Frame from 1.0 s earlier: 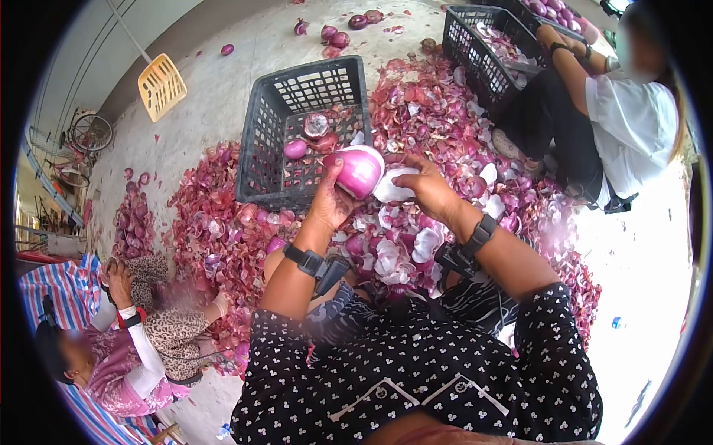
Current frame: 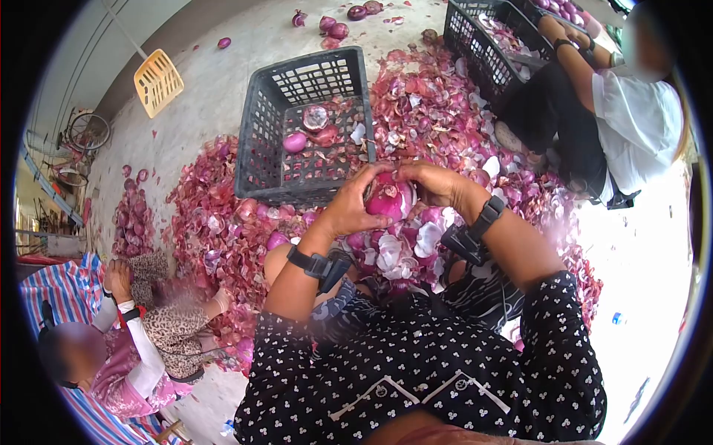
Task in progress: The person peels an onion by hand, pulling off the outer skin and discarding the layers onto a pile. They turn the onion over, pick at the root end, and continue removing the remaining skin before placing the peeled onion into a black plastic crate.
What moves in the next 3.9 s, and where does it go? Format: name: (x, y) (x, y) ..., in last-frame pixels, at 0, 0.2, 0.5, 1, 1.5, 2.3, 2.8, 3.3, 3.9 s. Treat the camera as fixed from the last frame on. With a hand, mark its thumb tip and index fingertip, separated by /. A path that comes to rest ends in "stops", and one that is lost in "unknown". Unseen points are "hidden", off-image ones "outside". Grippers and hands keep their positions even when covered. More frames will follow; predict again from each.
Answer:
large red onion: (389, 197) (388, 201) (383, 203) (375, 200) (375, 206) (336, 160) (331, 154) (356, 165) (354, 160)
white and purple onion peel layer: (407, 197) (406, 200) (404, 201) hidden hidden (394, 174) (483, 35) hidden hidden
left hand: (393, 223)/(392, 168) (387, 225)/(394, 177) (380, 227)/(393, 182) (377, 227)/(382, 179) (378, 233)/(382, 186) (324, 154)/(321, 140) (308, 146)/(325, 139) (318, 149)/(352, 144) (315, 150)/(355, 147)
right hand: (393, 172)/(384, 175) (396, 180)/(386, 180) (392, 186)/(384, 181) (393, 203)/(383, 179) (392, 206)/(384, 177) (409, 177)/(392, 150) (508, 69)/(493, 68) (383, 177)/(384, 162) (377, 177)/(382, 161)

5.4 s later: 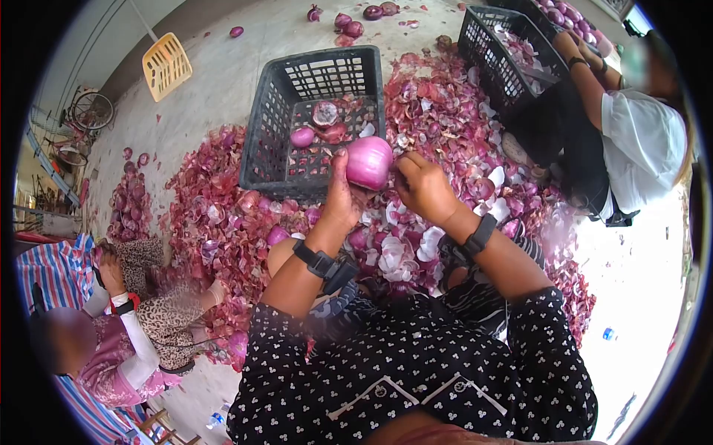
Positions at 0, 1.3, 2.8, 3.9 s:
large red onion: (368, 162) (345, 153) (353, 156) (362, 164)
left hand: (337, 151)/(362, 148) (308, 147)/(352, 136) (314, 147)/(351, 140) (326, 147)/(366, 143)

